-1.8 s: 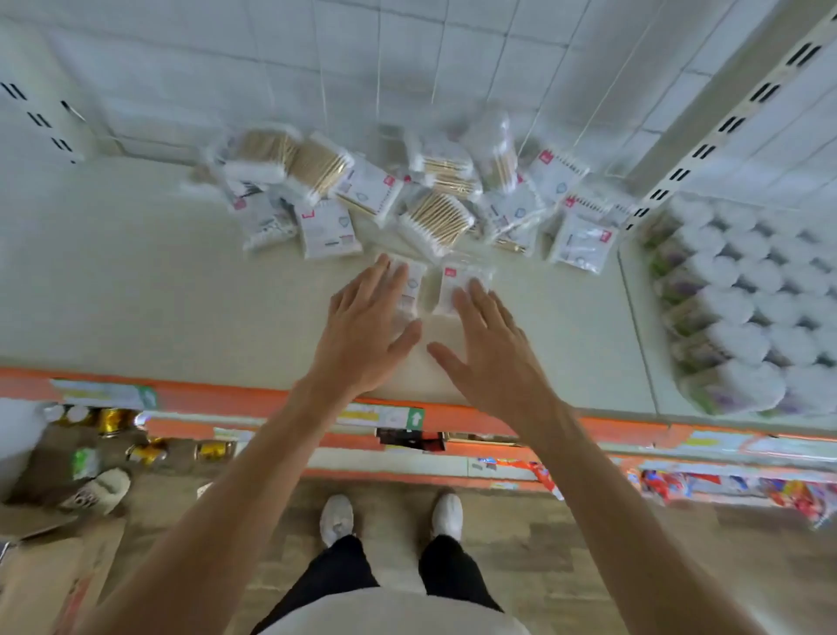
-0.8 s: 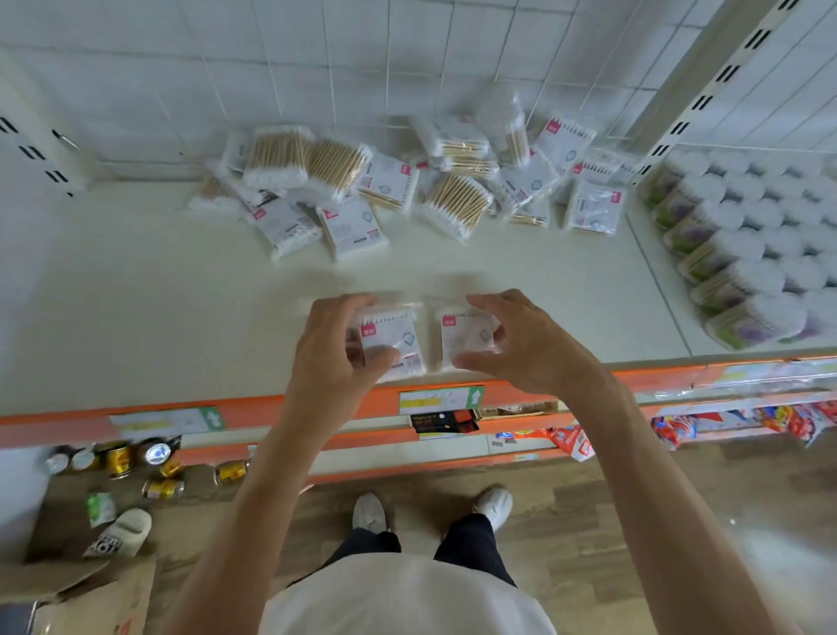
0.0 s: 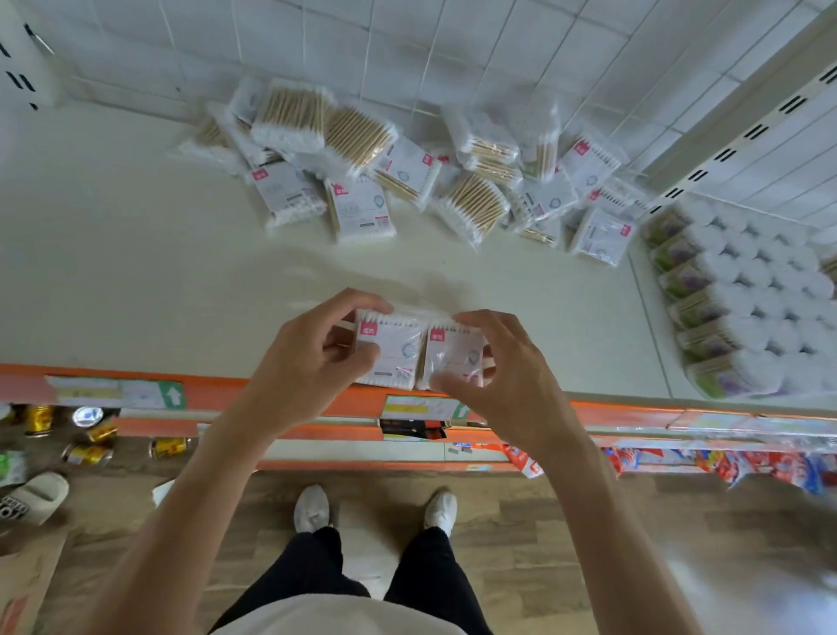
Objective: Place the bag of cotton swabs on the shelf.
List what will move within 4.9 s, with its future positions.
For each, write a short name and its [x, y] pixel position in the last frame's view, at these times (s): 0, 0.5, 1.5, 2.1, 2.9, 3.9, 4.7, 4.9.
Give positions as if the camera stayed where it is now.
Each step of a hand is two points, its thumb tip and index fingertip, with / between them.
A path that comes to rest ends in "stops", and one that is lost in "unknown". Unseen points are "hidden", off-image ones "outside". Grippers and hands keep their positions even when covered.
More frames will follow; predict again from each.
bag of cotton swabs: [388, 350] [398, 381] outside outside outside outside outside outside
bag of cotton swabs: [454, 355] [519, 374] outside outside outside stops
left hand: [371, 348]/[388, 319] [394, 399]/[396, 359] outside outside outside outside outside outside
right hand: [436, 375]/[456, 318] [508, 386]/[528, 342] outside outside outside outside outside outside

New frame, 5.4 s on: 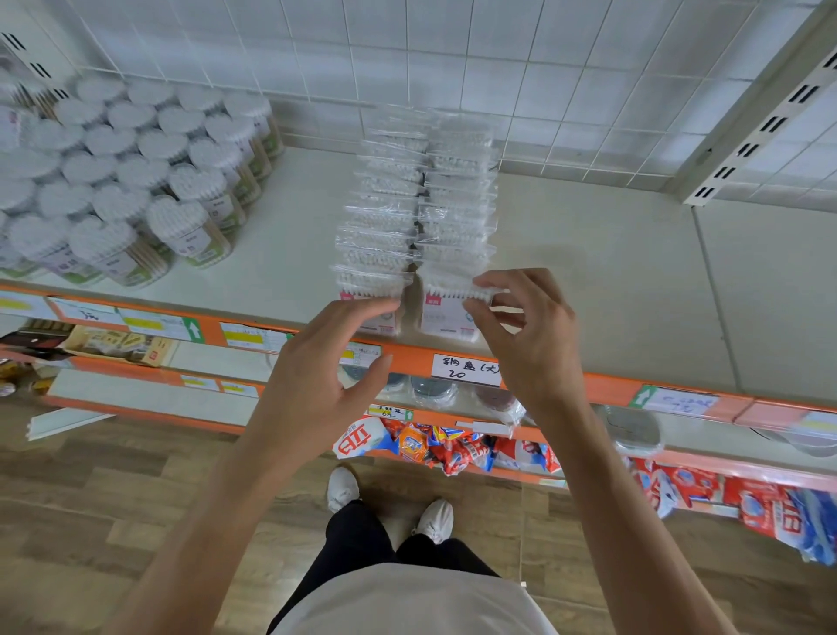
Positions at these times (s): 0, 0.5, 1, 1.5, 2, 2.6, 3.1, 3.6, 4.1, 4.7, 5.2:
left hand: [386, 356]/[395, 304] [386, 377]/[395, 326] [347, 404]/[357, 342] outside outside outside outside outside outside outside outside
right hand: [473, 302]/[477, 286] [464, 307]/[488, 277] [435, 359]/[451, 314] [20, 487]/[55, 405] outside outside outside outside outside outside outside

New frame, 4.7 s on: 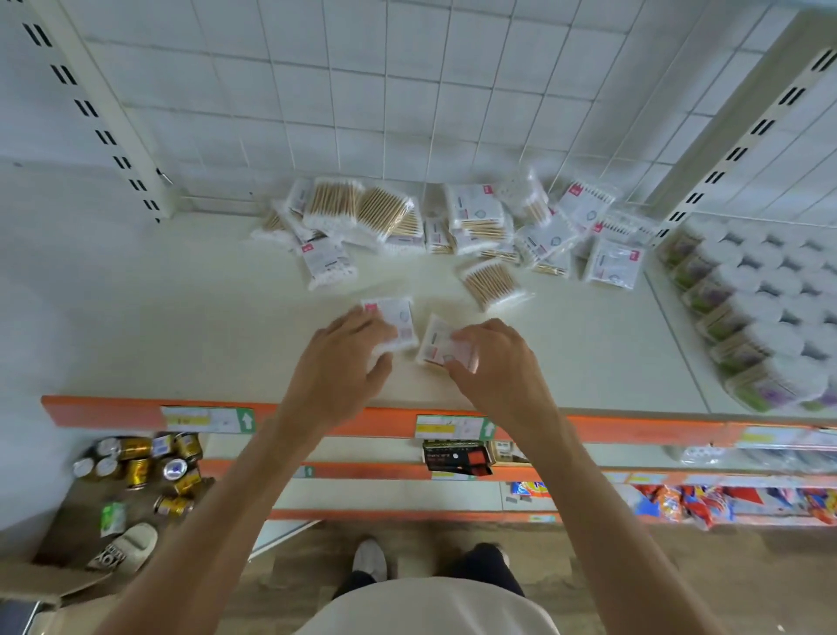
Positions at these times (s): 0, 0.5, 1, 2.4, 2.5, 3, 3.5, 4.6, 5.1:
bag of cotton swabs: [390, 322] [380, 365] [381, 374] [610, 405] [668, 423] outside outside outside outside
bag of cotton swabs: [446, 344] [452, 364] [441, 373] [709, 442] [770, 464] outside outside outside outside
left hand: [384, 355]/[393, 335] [381, 369]/[361, 325] [384, 381]/[372, 344] [592, 420]/[614, 373] [649, 437]/[678, 386] outside outside outside outside
right hand: [451, 356]/[457, 333] [465, 377]/[487, 328] [446, 390]/[465, 353] [728, 448]/[742, 422] [791, 473]/[807, 448] outside outside outside outside

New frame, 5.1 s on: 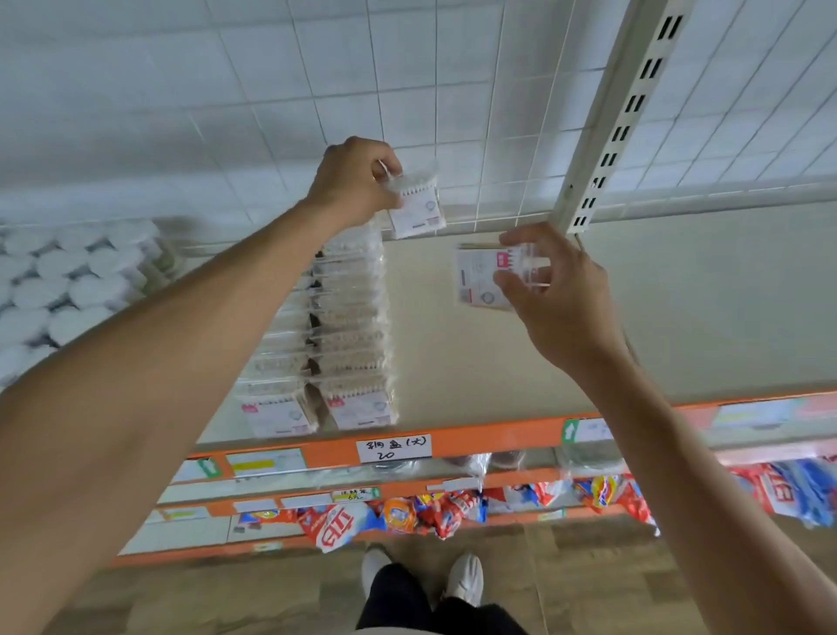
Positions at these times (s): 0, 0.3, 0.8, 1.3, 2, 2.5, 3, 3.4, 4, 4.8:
bag of cotton swabs: [416, 207] [408, 213] [411, 219] [411, 226] [416, 228] [416, 228] hidden hidden hidden hidden
bag of cotton swabs: [492, 276] [492, 310] [485, 318] [486, 309] [484, 295] [444, 247] [414, 236] [408, 238] [406, 238] [379, 259]
left hand: [403, 203]/[398, 178] [393, 200]/[391, 189] [392, 201]/[392, 195] [393, 208]/[392, 203] [465, 309]/[465, 283] [415, 257]/[407, 228] [351, 215]/[358, 194] [351, 225]/[360, 204] [369, 228]/[376, 205] [304, 413]/[310, 353]
right hand: [503, 270]/[502, 240] [507, 306]/[505, 282] [494, 313]/[494, 291] [495, 304]/[495, 283] [492, 299]/[495, 246] [461, 243]/[458, 217] [426, 225]/[433, 206] [416, 231]/[430, 195] [403, 227]/[431, 191] [358, 405]/[353, 309]

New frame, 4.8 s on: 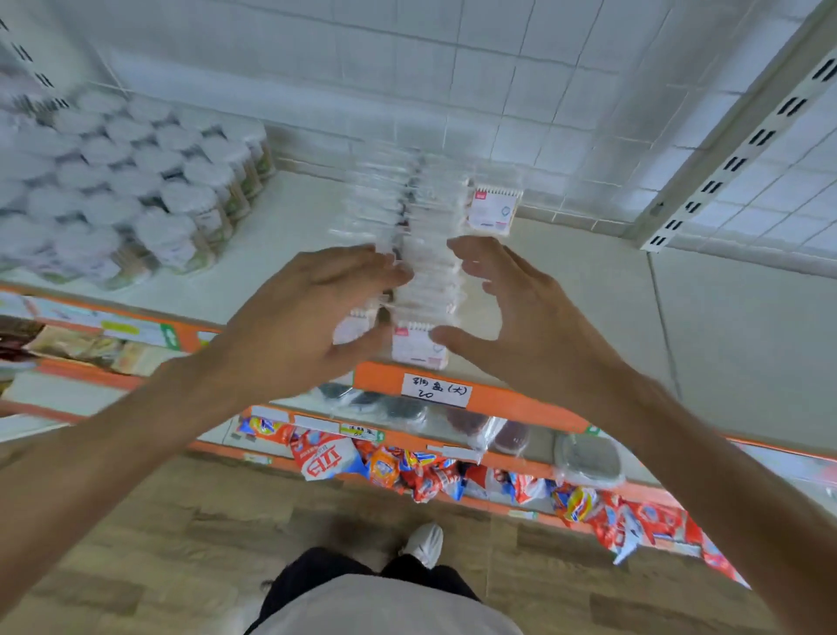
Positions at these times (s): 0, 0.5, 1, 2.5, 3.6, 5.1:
left hand: [382, 327]/[397, 278] outside outside outside outside outside
right hand: [434, 333]/[450, 248] outside outside outside outside outside

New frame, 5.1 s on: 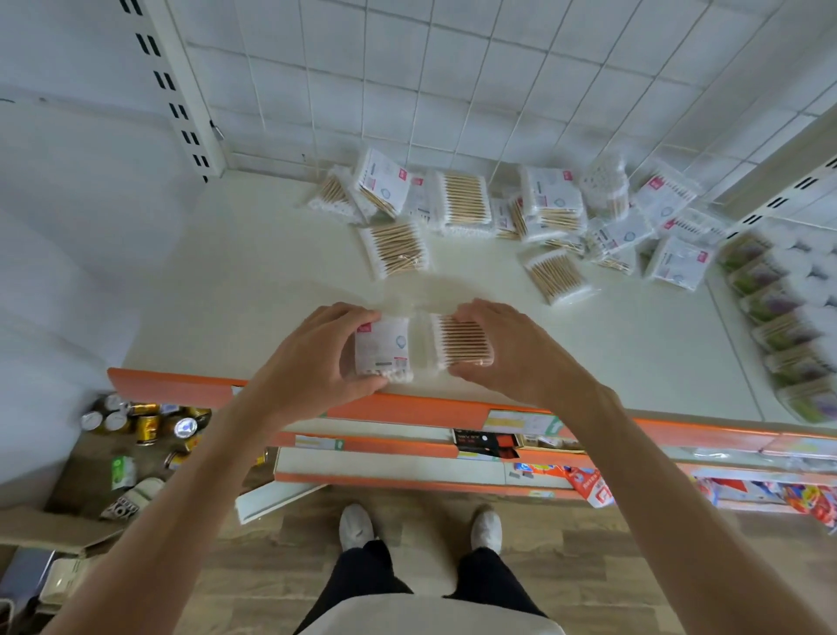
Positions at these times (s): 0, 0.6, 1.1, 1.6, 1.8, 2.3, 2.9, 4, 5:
bag of cotton swabs: [383, 348] [533, 378] outside outside outside outside outside outside outside
bag of cotton swabs: [462, 340] [617, 388] outside outside outside outside outside hidden outside
left hand: [386, 376]/[379, 307] [545, 419]/[522, 340] outside outside outside outside outside outside outside
right hand: [450, 367]/[453, 317] [592, 420]/[608, 356] outside outside outside outside outside outside outside

